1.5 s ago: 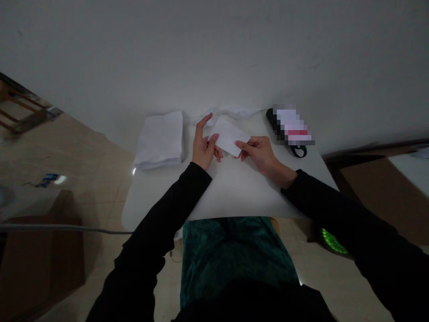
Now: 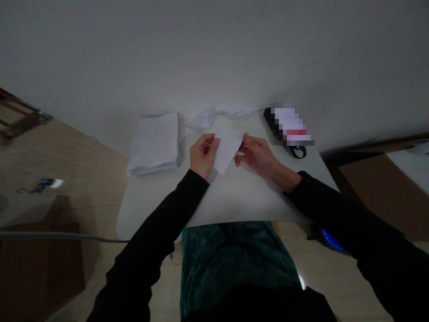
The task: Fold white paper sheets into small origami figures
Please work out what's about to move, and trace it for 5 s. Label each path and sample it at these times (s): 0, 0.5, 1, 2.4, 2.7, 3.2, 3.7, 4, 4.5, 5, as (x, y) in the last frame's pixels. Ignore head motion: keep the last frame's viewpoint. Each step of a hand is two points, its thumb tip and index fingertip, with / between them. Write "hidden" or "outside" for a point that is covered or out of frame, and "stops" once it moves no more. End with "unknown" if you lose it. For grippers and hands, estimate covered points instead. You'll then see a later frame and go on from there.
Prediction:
folded white paper sheet: (227, 148) (227, 149) (230, 144) (221, 167) stops
left hand: (222, 139)/(218, 139) (221, 139)/(218, 141) (215, 145)/(220, 137) (224, 182)/(224, 182) (221, 181)/(224, 180) (219, 184)/(225, 182) (213, 191)/(222, 189) (219, 192)/(227, 179) (222, 188)/(229, 175) (226, 192)/(232, 175)
right hand: (243, 137)/(237, 150) (238, 140)/(235, 148) (240, 154)/(234, 152) (235, 174)/(242, 180) (235, 172)/(243, 180) stops

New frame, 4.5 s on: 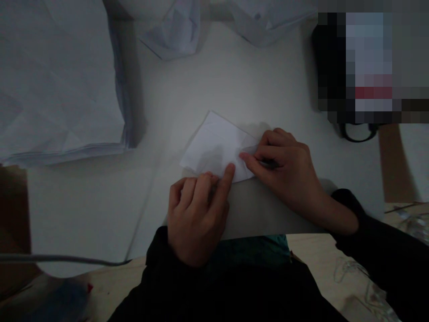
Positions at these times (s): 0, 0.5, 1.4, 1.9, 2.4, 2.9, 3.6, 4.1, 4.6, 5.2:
folded white paper sheet: (219, 150) (220, 150) (224, 157) (231, 163) (230, 163) (229, 162) (231, 162) (233, 164) (234, 164) (229, 165)
left hand: (219, 190)/(234, 169) (226, 196)/(239, 169) (248, 215)/(239, 177) (251, 219)/(242, 182) (249, 219)/(241, 181) (248, 219)/(242, 180) (245, 216)/(244, 181) (215, 198)/(240, 183) (219, 196)/(239, 182) (222, 208)/(238, 184)
right hand: (241, 156)/(259, 173) (242, 156)/(260, 173) (241, 155)/(257, 169) (255, 200)/(243, 183) (255, 169)/(257, 159) (249, 162)/(258, 166) (252, 200)/(244, 188) (272, 183)/(264, 170) (237, 218)/(234, 213) (258, 207)/(243, 200)

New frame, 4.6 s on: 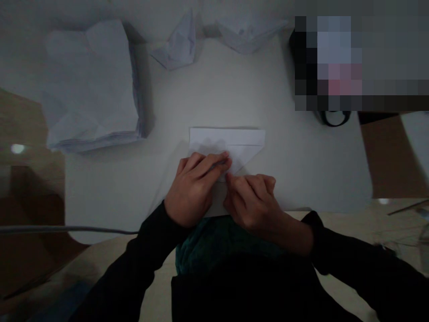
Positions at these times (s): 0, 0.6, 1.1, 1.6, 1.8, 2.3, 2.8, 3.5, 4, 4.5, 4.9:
folded white paper sheet: (226, 148) (221, 149) (212, 174) (215, 169) (216, 169) stops
left hand: (214, 175)/(231, 165) (217, 187)/(230, 166) (202, 215)/(218, 204) (210, 189)/(209, 190) (213, 184)/(206, 183) (212, 176)/(204, 176) (212, 170)/(205, 175) (213, 170)/(204, 175) (212, 173)/(203, 173) (216, 194)/(212, 195) (223, 197)/(219, 199)
right hand: (229, 194)/(228, 192) (248, 185)/(234, 178) (250, 191)/(233, 195) (247, 190)/(229, 195) (246, 193)/(228, 196) (242, 205)/(222, 201) (241, 204)/(221, 200) (234, 204)/(214, 191) (234, 204)/(217, 196) (237, 200)/(219, 194) (236, 200)/(217, 198)

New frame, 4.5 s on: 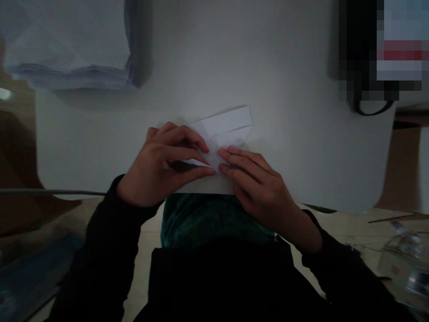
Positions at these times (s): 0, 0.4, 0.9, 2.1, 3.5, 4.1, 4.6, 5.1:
left hand: (211, 170)/(207, 171) (218, 175)/(214, 176) (220, 170)/(210, 166) (218, 156)/(206, 147) (218, 158)/(203, 147) (216, 149)/(204, 137) stops
right hand: (234, 180)/(216, 170) (232, 180)/(212, 174) (236, 178)/(215, 174) (232, 189)/(217, 186) (229, 190)/(210, 174) (228, 190)/(209, 174) (228, 189)/(209, 175) (228, 194)/(212, 170)

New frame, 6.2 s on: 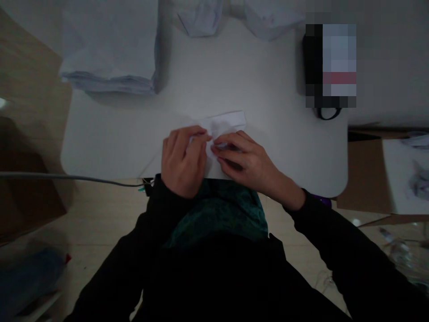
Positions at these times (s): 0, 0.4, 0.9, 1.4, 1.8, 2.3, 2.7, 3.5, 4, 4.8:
folded white paper sheet: (214, 132) (211, 133) (211, 134) (224, 139) (227, 152) (215, 142) (206, 136) (204, 135) (204, 136) (202, 133)
left hand: (206, 144)/(212, 137) (201, 159)/(208, 148) (213, 177)/(222, 162) (212, 159)/(210, 152) (209, 155)/(223, 143) (214, 162)/(220, 141) (202, 156)/(212, 148) (205, 141)/(202, 147) (204, 142)/(190, 130) (199, 168)/(216, 147)
right hand: (221, 159)/(210, 156) (224, 160)/(209, 154) (224, 159)/(210, 153) (224, 168)/(210, 159) (244, 146)/(227, 136) (233, 148)/(227, 142) (221, 146)/(217, 150) (209, 141)/(216, 141) (207, 146)/(211, 134) (224, 146)/(215, 147)

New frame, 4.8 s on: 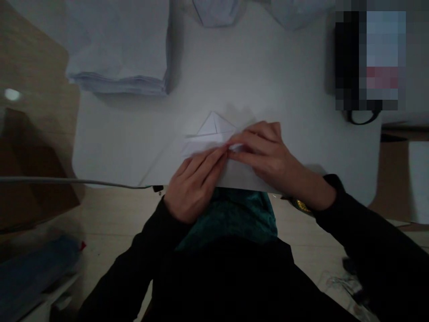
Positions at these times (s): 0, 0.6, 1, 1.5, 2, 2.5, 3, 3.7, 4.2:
folded white paper sheet: (215, 139) (210, 143) (199, 161) (208, 179) (224, 148) (223, 153) (226, 171) (230, 154) (229, 150)
left hand: (211, 176)/(230, 155) (215, 184)/(202, 152) (194, 198)/(206, 185) (201, 206)/(183, 179) (215, 142)/(216, 116) (220, 189)/(226, 163) (209, 194)/(220, 183) (220, 165)/(218, 161) (226, 160)/(220, 153)
right hand: (239, 153)/(229, 154) (235, 164)/(224, 143) (208, 195)/(200, 162) (215, 193)/(204, 183) (243, 169)/(238, 140) (232, 193)/(229, 160) (243, 191)/(232, 183) (238, 163)/(240, 165) (231, 160)/(241, 161)

